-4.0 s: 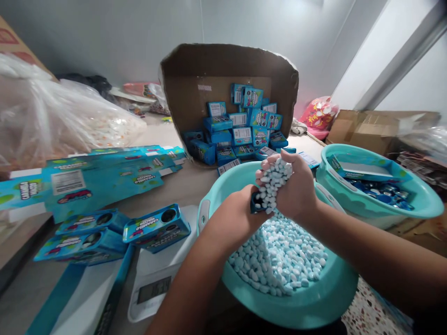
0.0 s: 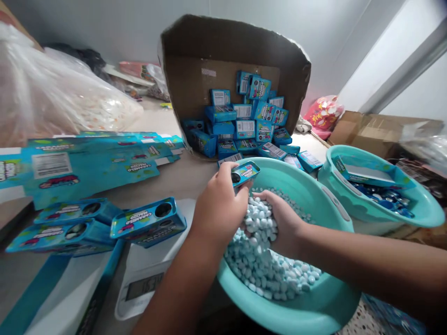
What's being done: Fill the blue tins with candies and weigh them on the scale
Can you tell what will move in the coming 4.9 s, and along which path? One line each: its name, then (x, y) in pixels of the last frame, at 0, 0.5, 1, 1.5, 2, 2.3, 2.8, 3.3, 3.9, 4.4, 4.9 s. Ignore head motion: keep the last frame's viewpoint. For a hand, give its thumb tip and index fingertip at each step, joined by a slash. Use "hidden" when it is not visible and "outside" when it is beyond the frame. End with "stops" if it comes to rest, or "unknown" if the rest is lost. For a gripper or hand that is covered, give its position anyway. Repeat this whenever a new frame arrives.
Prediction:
blue candy tin: (244, 174) (272, 209) (272, 210) (271, 210) (269, 207) (269, 199) (264, 199) (265, 194) (273, 188) (278, 199) (260, 180)
blue candy tin: (149, 221) (149, 221) (149, 221) (149, 221) (149, 221) (149, 221) (149, 221) (149, 221) (149, 221) (149, 221) (158, 223)
handful of pale blue candies: (260, 220) (290, 188) (280, 188) (272, 193) (263, 205) (266, 198) hidden hidden hidden hidden hidden
left hand: (246, 183)/(238, 168) (274, 220)/(277, 208) (270, 221)/(274, 212) (274, 220)/(275, 208) (272, 217)/(277, 209) (268, 211)/(263, 197) (261, 204)/(272, 188) (260, 203)/(255, 170) (270, 205)/(258, 160) (253, 215)/(263, 177) (164, 224)/(150, 208)
right hand: (253, 194)/(238, 205) (289, 161)/(286, 168) (288, 164)/(279, 173) (286, 170)/(280, 168) (303, 151)/(273, 179) (284, 166)/(269, 177) (261, 192)/(256, 197) (255, 200)/(255, 184) (262, 215)/(253, 182) (268, 213)/(264, 195) (268, 179)/(262, 168)

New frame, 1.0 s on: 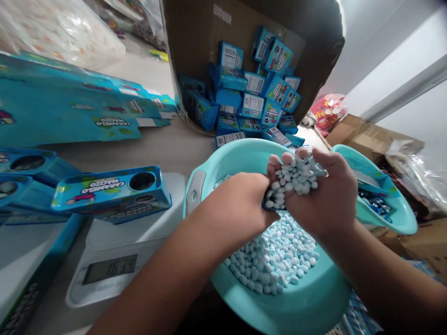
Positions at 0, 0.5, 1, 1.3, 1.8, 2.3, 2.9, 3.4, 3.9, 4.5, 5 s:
blue candy tin: (271, 199) (270, 200) (269, 196) (269, 188) (265, 187) (269, 181) (279, 176) (278, 189) (260, 166) (271, 164) (266, 168)
blue candy tin: (112, 195) (112, 195) (112, 195) (112, 195) (112, 195) (112, 195) (112, 195) (112, 195) (133, 195) (253, 174) (144, 149)
handful of pale blue candies: (295, 177) (290, 181) (280, 193) (272, 186) hidden hidden hidden hidden hidden hidden hidden
left hand: (274, 212)/(279, 203) (279, 212)/(280, 199) (279, 209)/(285, 200) (273, 200)/(269, 184) (266, 191)/(282, 176) (266, 190)/(266, 151) (279, 195)/(277, 139) (259, 202)/(279, 160) (142, 198)/(124, 175) (246, 180)/(270, 175) (186, 166)/(152, 127)
right hand: (311, 151)/(300, 159) (315, 156)/(311, 152) (356, 132)/(303, 163) (318, 149)/(291, 160) (271, 178)/(263, 183) (267, 187)/(268, 166) (270, 205)/(263, 165) (270, 202)/(267, 182) (272, 166)/(267, 153) (267, 152)/(252, 172) (253, 170)/(247, 189)

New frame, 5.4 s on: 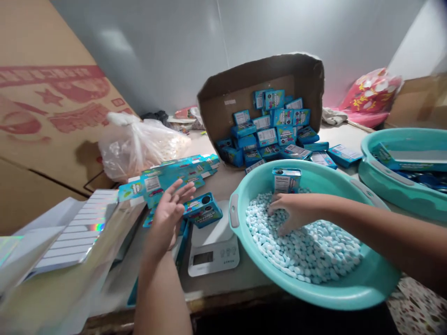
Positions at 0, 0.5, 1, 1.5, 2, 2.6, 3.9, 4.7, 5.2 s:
blue candy tin: (203, 210) (203, 210) (203, 210) (199, 204) (224, 195) (205, 213) stops
left hand: (184, 204)/(184, 183) (169, 206)/(181, 191) (178, 204)/(184, 193) (207, 209)/(197, 190) (229, 207)/(243, 196) (193, 204)/(183, 186) (146, 201)/(165, 200) (152, 201)/(170, 196) (146, 204)/(165, 198)
right hand: (284, 239)/(269, 216) (287, 228)/(280, 225) (283, 212)/(281, 214) (281, 216)/(277, 213) (280, 220)/(275, 215) (282, 233)/(272, 216) (269, 207)/(270, 204) (221, 189)/(215, 192) (267, 239)/(263, 237)

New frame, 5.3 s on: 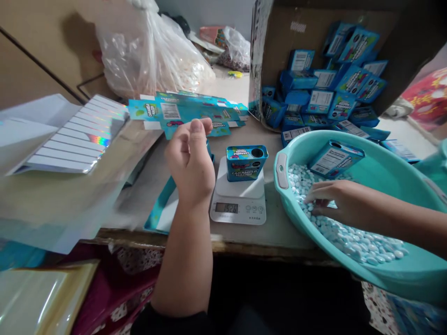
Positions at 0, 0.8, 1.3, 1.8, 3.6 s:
blue candy tin: (247, 163) (247, 163) (247, 163) (247, 163) (195, 169)
left hand: (196, 119)/(212, 123) (199, 118)/(215, 126) (198, 122)/(214, 126) (195, 119)/(212, 124) (208, 168)/(201, 162)
right hand: (309, 209)/(304, 210) (290, 144)/(288, 140) (258, 146)/(259, 144) (264, 142)/(263, 143) unknown

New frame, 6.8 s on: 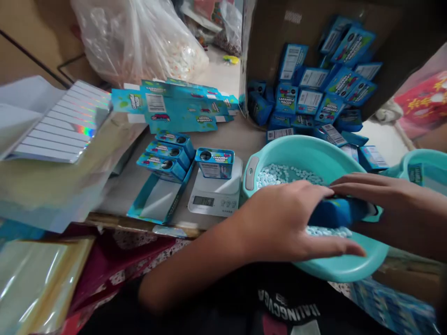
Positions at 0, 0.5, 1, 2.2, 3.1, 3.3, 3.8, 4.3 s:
blue candy tin: (339, 212) (296, 146) (292, 143) (301, 151) (307, 184) (304, 182) (303, 181) (305, 178)
handful of pale blue candies: hidden hidden hidden (311, 198) (348, 165) (344, 169) (338, 168) (342, 164)
left hand: (364, 252)/(343, 199) (302, 153)/(298, 144) (303, 158)/(288, 145) (299, 164)/(289, 143) (309, 195)/(313, 188) (309, 194)/(316, 185) (307, 194)/(316, 179) (310, 191)/(321, 173)
right hand: (338, 228)/(318, 205) (275, 226)/(269, 194) (287, 170)/(281, 165) (312, 179)/(303, 178) (373, 135)/(367, 140) (370, 139)/(367, 145) (362, 143)/(350, 144) (374, 140)/(361, 140)

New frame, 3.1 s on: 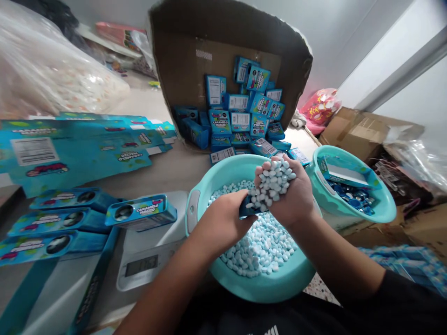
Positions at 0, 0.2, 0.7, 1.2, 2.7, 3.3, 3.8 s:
blue candy tin: (249, 206) (247, 205) (245, 204) (245, 202) (250, 199) (248, 197) (250, 204)
handful of pale blue candies: (273, 181) (271, 186) (264, 190) (263, 189) hidden hidden hidden
left hand: (255, 215)/(257, 206) (254, 215)/(258, 203) (254, 215)/(257, 197) (255, 211)/(258, 191) (247, 207)/(257, 185) (247, 208)/(251, 187) (247, 210)/(256, 195)
right hand: (282, 153)/(278, 160) (281, 157)/(279, 163) (275, 164)/(265, 168) (279, 162)/(269, 165) (250, 195)/(245, 199) (259, 188)/(256, 185) (248, 201)/(248, 205)

